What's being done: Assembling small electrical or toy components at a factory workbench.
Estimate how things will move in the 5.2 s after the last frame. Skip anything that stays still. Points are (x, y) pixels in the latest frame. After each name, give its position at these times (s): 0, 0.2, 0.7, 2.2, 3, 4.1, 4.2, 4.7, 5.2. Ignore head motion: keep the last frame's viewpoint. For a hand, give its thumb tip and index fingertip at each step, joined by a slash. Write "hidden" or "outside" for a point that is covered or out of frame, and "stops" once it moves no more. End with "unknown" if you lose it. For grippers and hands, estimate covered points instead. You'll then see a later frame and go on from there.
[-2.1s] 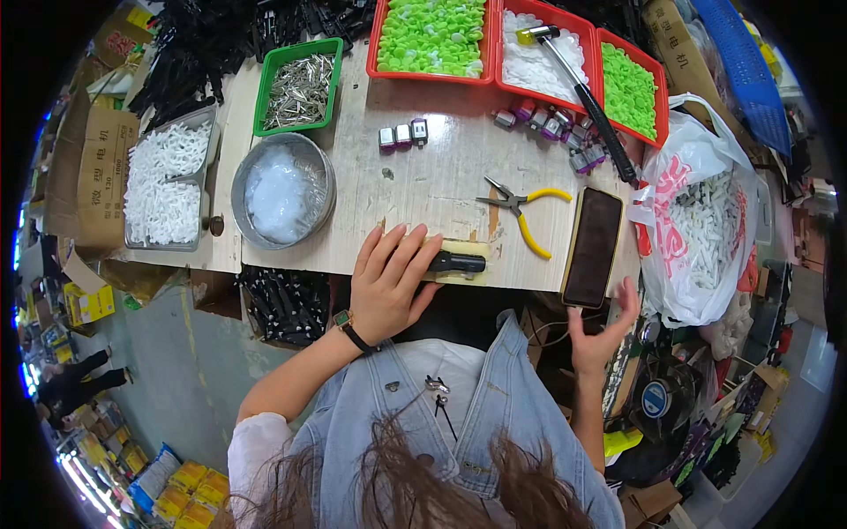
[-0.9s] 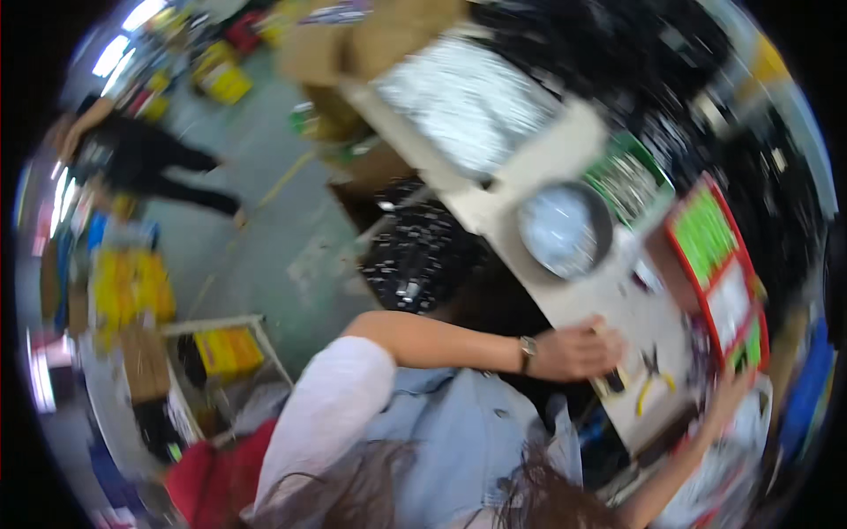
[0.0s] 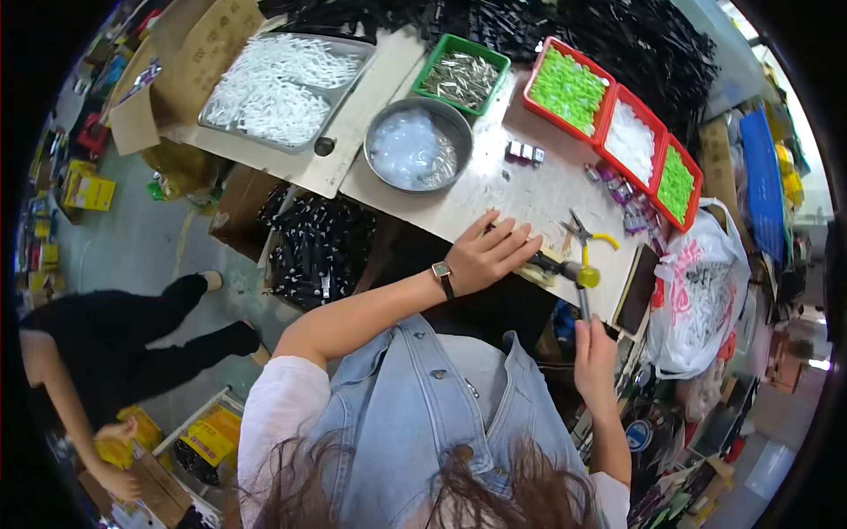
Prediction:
small hammer with yellow head and black grip: (585, 312) (614, 316) (550, 304) (642, 176) stops
yellow-handled pliers: (588, 239) (588, 239) (588, 239) (589, 245) (488, 203) (588, 238) stops
black plastic housing: (536, 258) (532, 261) (524, 249) (530, 215) (416, 216) hidden hidden hidden hidden
left hand: (517, 253)/(539, 238) (515, 255)/(536, 241) (499, 266)/(513, 238) (535, 181)/(552, 202) (438, 211)/(438, 192) (427, 42)/(429, 40) (432, 35)/(438, 36) (432, 6)/outside (517, 221)/(520, 214)
right hand: (587, 322)/(584, 328) (597, 324)/(593, 329) (547, 311)/(555, 315) (583, 260)/(597, 223) (481, 210)/(486, 202) (584, 239)/(592, 230) (584, 226)/(591, 215) (713, 323)/(716, 316) (573, 156)/(573, 141)

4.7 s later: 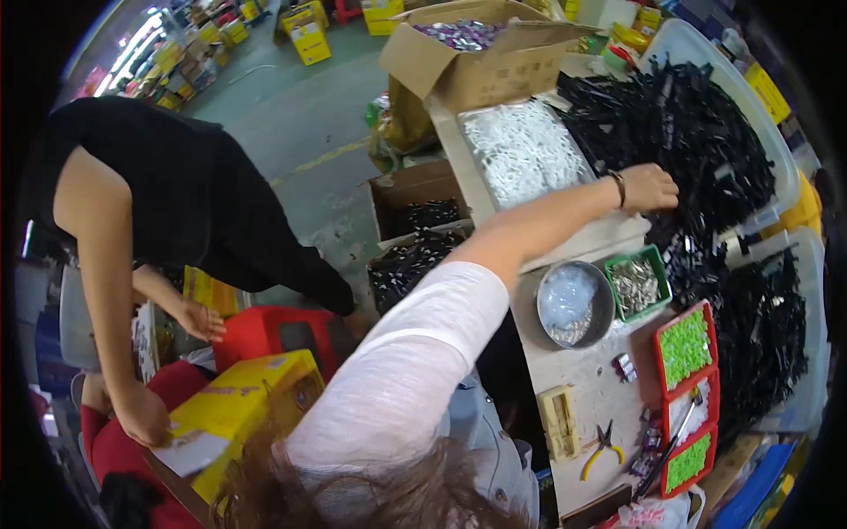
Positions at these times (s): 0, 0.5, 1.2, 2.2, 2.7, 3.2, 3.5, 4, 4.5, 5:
black plastic housing: hidden (599, 413) (570, 428) (565, 428) (571, 424) (565, 417) stops
small purple-capped motor: hidden hidden hidden (582, 449) (583, 420) (562, 397) stops
left hand: (661, 202)/(666, 199) (585, 404)/(591, 401) (559, 412)/(567, 412) (522, 430)/(569, 426) (550, 416)/(585, 409) (628, 277)/(628, 273) (626, 269)/(626, 266) (650, 272)/(651, 268) (641, 268)/(642, 259) (579, 426)/(578, 424)
right hand: outside (651, 391)/(660, 380) (649, 370)/(660, 359) (575, 453)/(586, 442) (575, 426)/(591, 417) (557, 407)/(572, 397) (661, 385)/(677, 374) (685, 344)/(687, 344) (696, 355)/(696, 347) (589, 429)/(598, 417)

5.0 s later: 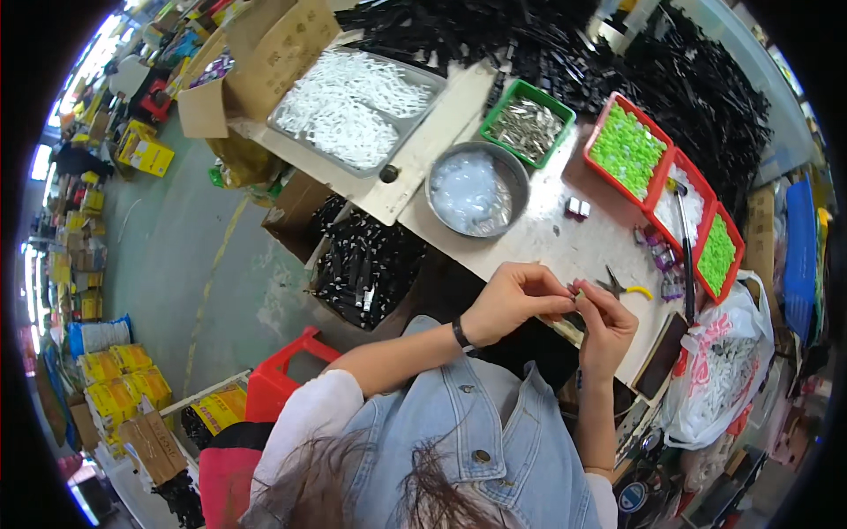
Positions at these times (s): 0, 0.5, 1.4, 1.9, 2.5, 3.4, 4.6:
small green plastic gear: (576, 294) (588, 311) (573, 321) (562, 316) (561, 307) (549, 298) (544, 297)
left hand: (567, 303)/(565, 301) (580, 320)/(577, 318) (564, 327)/(562, 323) (553, 323)/(551, 316) (551, 325)/(548, 316) (532, 323)/(538, 316) (528, 324)/(535, 317)
right hand: (582, 298)/(583, 280) (591, 314)/(590, 298) (573, 326)/(574, 313) (564, 320)/(565, 308) (563, 322)/(570, 310) (557, 308)/(562, 298) (650, 339)/(682, 347)

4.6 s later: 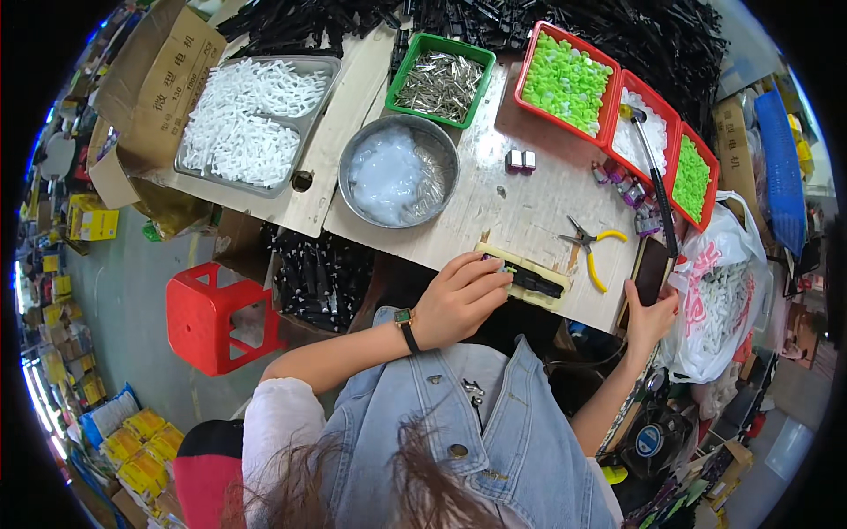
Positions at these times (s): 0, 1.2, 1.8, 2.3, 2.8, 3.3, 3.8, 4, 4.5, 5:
small green plastic gear: hidden hidden hidden hidden hidden hidden hidden hidden (525, 291) (562, 303)
left hand: (495, 302)/(500, 293) (549, 297)/(549, 292) (526, 308)/(523, 303) (509, 300)/(508, 294) (507, 300)/(511, 292) (502, 297)/(502, 296) (507, 293)/(508, 280) (529, 300)/(532, 289) (517, 305)/(517, 302) (557, 318)/(552, 316)
right hand: (633, 281)/(670, 283) (562, 284)/(562, 274) (536, 307)/(542, 296) (532, 283)/(532, 273) (520, 285)/(534, 265) (701, 206)/(704, 202) (696, 189)/(698, 186) (578, 262)/(582, 244) (536, 299)/(540, 290) (563, 313)/(572, 301)

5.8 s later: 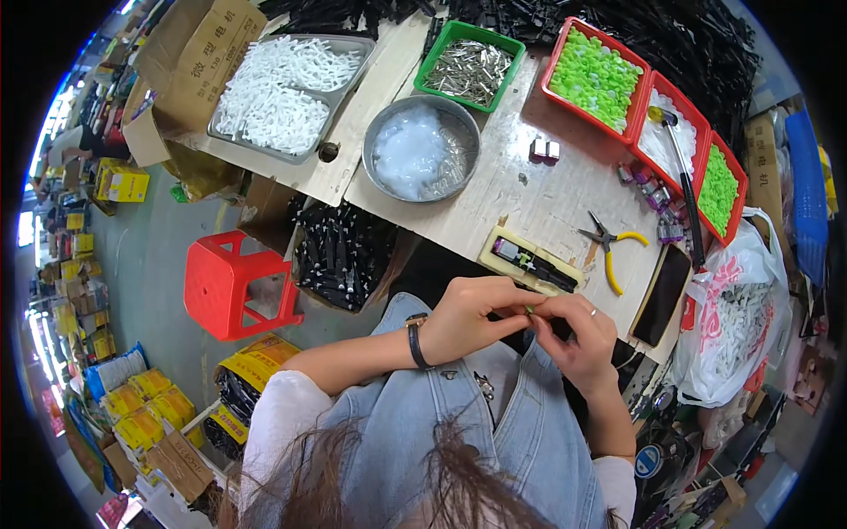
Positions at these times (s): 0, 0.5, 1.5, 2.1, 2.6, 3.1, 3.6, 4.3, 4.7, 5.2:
small grey plastic piece: hidden hidden hidden hidden hidden (672, 279) (533, 265) (578, 235) (547, 243) (532, 273)
small white plastic lever: hidden hidden hidden hidden hidden (484, 191) (513, 259) hidden hidden hidden
left hand: (526, 320)/(538, 295) (506, 303)/(537, 263) (330, 55)/(332, 46) (318, 63)/(314, 58) (422, 151)/(429, 140) (468, 187)/(469, 179) (498, 250)/(505, 240) (567, 253)/(575, 221) (537, 256)/(553, 238) (523, 286)/(536, 270)
right hand: (538, 317)/(545, 308) (554, 277)/(558, 270) (737, 300)/(743, 292) (741, 295)/(746, 287) (731, 331)/(733, 325) (662, 281)/(674, 272) (552, 285)/(558, 278) (588, 251)/(589, 227) (586, 290)/(590, 281) (592, 306)/(595, 300)

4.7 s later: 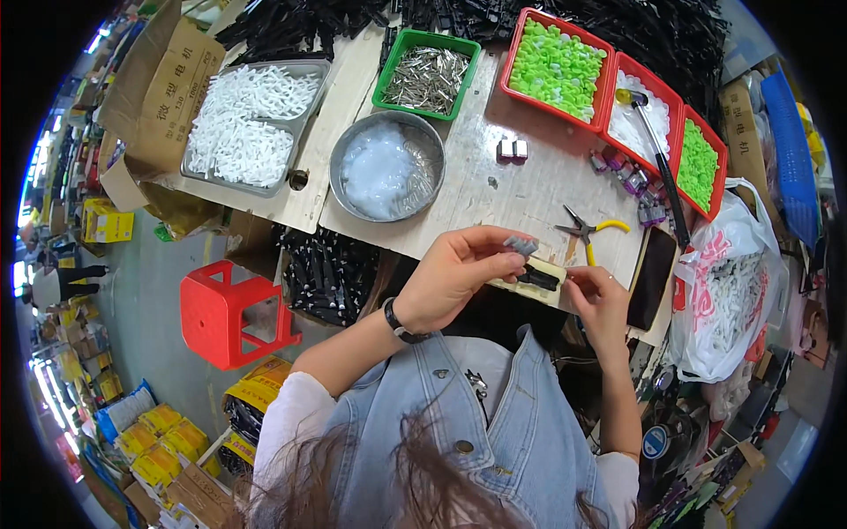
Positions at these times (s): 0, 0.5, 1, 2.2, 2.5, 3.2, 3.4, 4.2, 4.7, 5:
small grey plastic piece: (521, 246) (509, 278) (518, 297) (468, 262) (479, 261) (495, 266) (504, 257) (483, 236) (503, 240) (500, 237)
left hand: (512, 261)/(527, 240) (502, 292)/(514, 274) (513, 311)/(521, 292) (466, 278)/(473, 259) (479, 276)/(484, 254) (489, 280)/(498, 259) (489, 277)/(492, 258) (479, 252)/(488, 242) (495, 254)/(501, 244) (494, 254)/(500, 244)
right hand: (571, 284)/(574, 275) (579, 299)/(581, 293) (576, 295)/(577, 288) (569, 156)/(566, 140) (519, 259)/(519, 245) (518, 274)/(514, 256) (518, 266)/(517, 249) (544, 426)/(524, 399) (530, 309)/(523, 278) (562, 419)/(529, 384)

